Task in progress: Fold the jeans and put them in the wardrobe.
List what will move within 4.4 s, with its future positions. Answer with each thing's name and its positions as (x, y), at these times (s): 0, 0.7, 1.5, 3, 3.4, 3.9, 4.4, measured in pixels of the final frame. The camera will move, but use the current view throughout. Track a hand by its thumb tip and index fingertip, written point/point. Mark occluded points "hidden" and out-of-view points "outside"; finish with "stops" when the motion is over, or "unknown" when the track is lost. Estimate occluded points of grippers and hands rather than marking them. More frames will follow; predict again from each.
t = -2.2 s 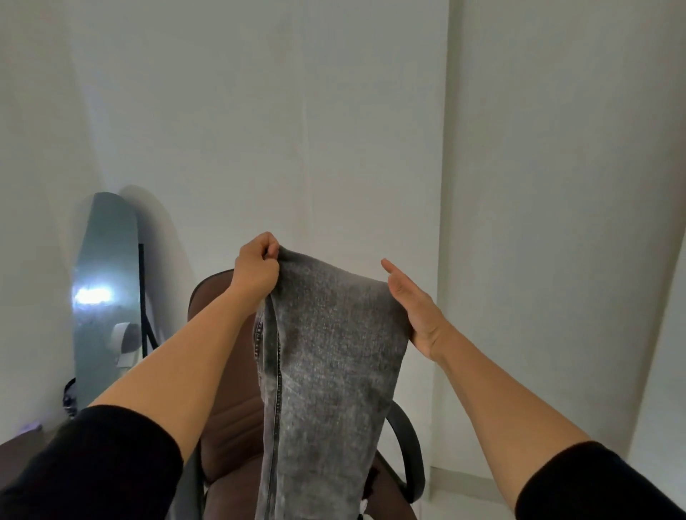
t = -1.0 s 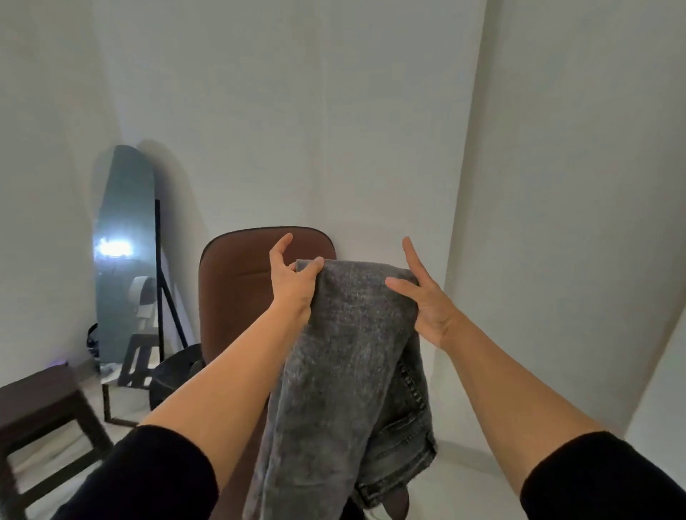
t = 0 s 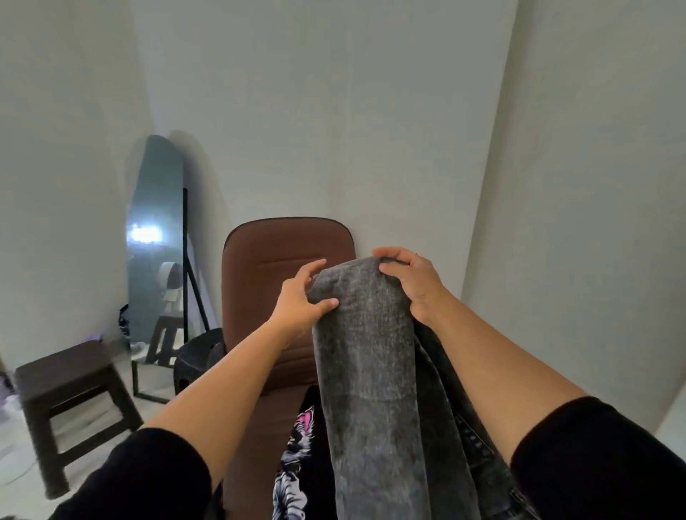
grey jeans: (377, 391) (327, 399) (327, 382) (332, 458) (334, 456) (344, 413) (363, 399)
left hand: (339, 300)/(326, 261) (304, 279)/(309, 271) (314, 327)/(317, 310) (333, 463)/(308, 438) (337, 464)/(310, 431) (344, 419)/(320, 383) (362, 405)/(351, 358)
right hand: (377, 268)/(370, 254) (359, 304)/(369, 250) (352, 334)/(348, 316) (345, 460)/(365, 436) (347, 459)/(368, 436) (356, 415)/(379, 392) (377, 405)/(415, 382)

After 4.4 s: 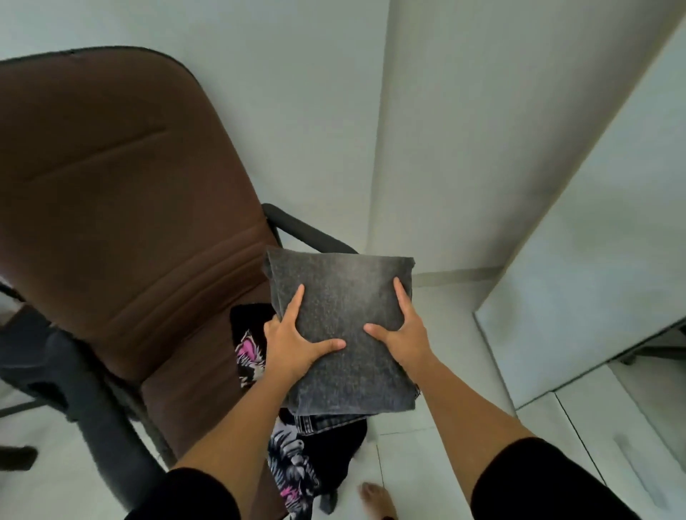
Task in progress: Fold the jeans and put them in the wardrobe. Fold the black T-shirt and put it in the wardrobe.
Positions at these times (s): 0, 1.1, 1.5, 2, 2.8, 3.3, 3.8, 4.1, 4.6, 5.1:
grey jeans: (345, 330) outside outside outside outside outside outside outside outside hidden
left hand: (347, 338)/(299, 282) outside outside outside outside outside outside outside unknown

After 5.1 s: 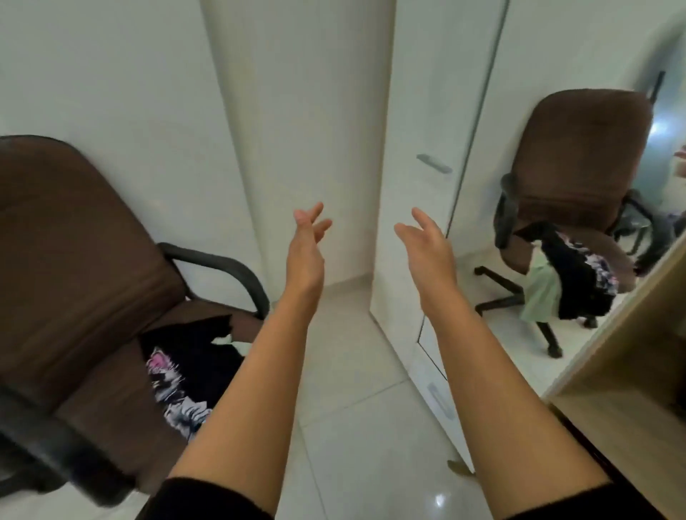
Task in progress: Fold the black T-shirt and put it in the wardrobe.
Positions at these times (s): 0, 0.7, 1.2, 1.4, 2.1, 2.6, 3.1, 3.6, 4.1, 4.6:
black T-shirt with cat print: (193, 370) (193, 370) (193, 370) (193, 370) (207, 381) (184, 354) (132, 280) (104, 219) (136, 204) (95, 198)
left hand: (296, 209)/(324, 202) (24, 279)/(26, 266) (113, 294)/(112, 294) (135, 301)/(131, 303) (162, 338)/(134, 334) (143, 300)/(136, 300) (86, 217)/(77, 215) (10, 170)/outside outside outside/(14, 90)
right hand: (400, 223)/(412, 205) (133, 274)/(153, 244) (168, 289)/(176, 268) (176, 299)/(180, 281) (180, 335)/(178, 319) (162, 301)/(158, 300) (118, 209)/(111, 208) (134, 105)/(116, 95) (140, 79)/(134, 75) (102, 129)/(91, 130)

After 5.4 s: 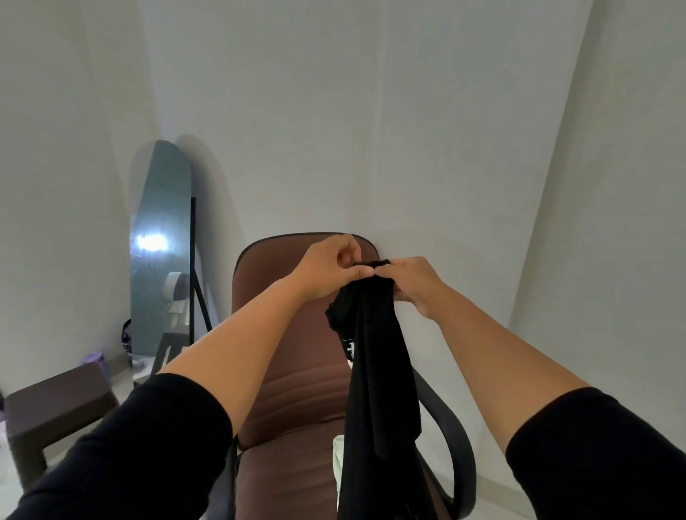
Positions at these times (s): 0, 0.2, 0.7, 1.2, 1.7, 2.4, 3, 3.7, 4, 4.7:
black T-shirt with cat print: (377, 391) (374, 390) (362, 361) (359, 372) (360, 380) (387, 379) (330, 359) (383, 353) (385, 353) (338, 362)
left hand: (371, 268)/(358, 263) (386, 293)/(369, 287) (353, 259)/(354, 253) (352, 250)/(374, 249) (352, 256)/(370, 267) (357, 269)/(361, 273) (337, 225)/(328, 234) (314, 299)/(307, 305) (319, 275)/(316, 266) (322, 256)/(313, 257)
right hand: (375, 270)/(371, 273) (392, 257)/(388, 253) (400, 259)/(382, 247) (382, 275)/(384, 258) (373, 287)/(372, 290) (380, 264)/(377, 280) (345, 301)/(354, 304) (382, 235)/(398, 243) (406, 237)/(417, 247) (426, 253)/(410, 249)

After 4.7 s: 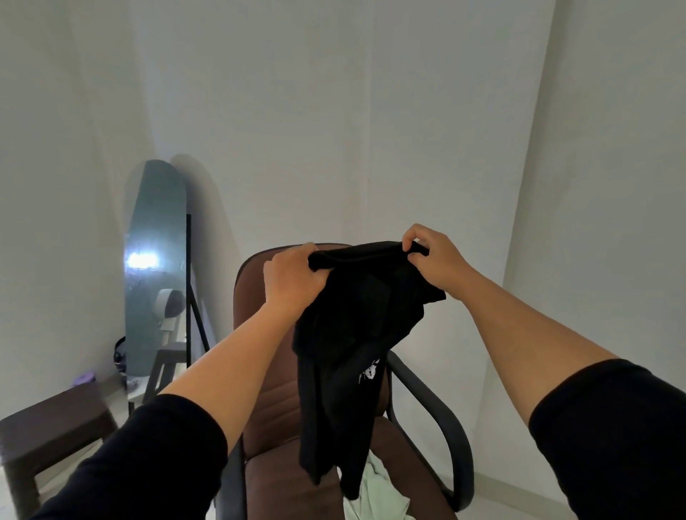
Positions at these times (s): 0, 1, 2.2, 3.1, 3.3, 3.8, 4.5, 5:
black T-shirt with cat print: (352, 348) outside (368, 515) outside outside (356, 480) (363, 514) (361, 492)
left hand: (328, 262)/(320, 264) (352, 433)/(361, 373) (338, 483)/(341, 463) (339, 478)/(336, 463) (336, 458)/(331, 454) (332, 442)/(327, 435) (356, 496)/(330, 477) (346, 478)/(335, 452)
right hand: (419, 256)/(405, 252) (471, 368)/(434, 380) (381, 467)/(372, 454) (367, 468)/(359, 444) (367, 458)/(364, 445) (369, 439)/(363, 430) (366, 501)/(384, 469) (366, 485)/(387, 455)

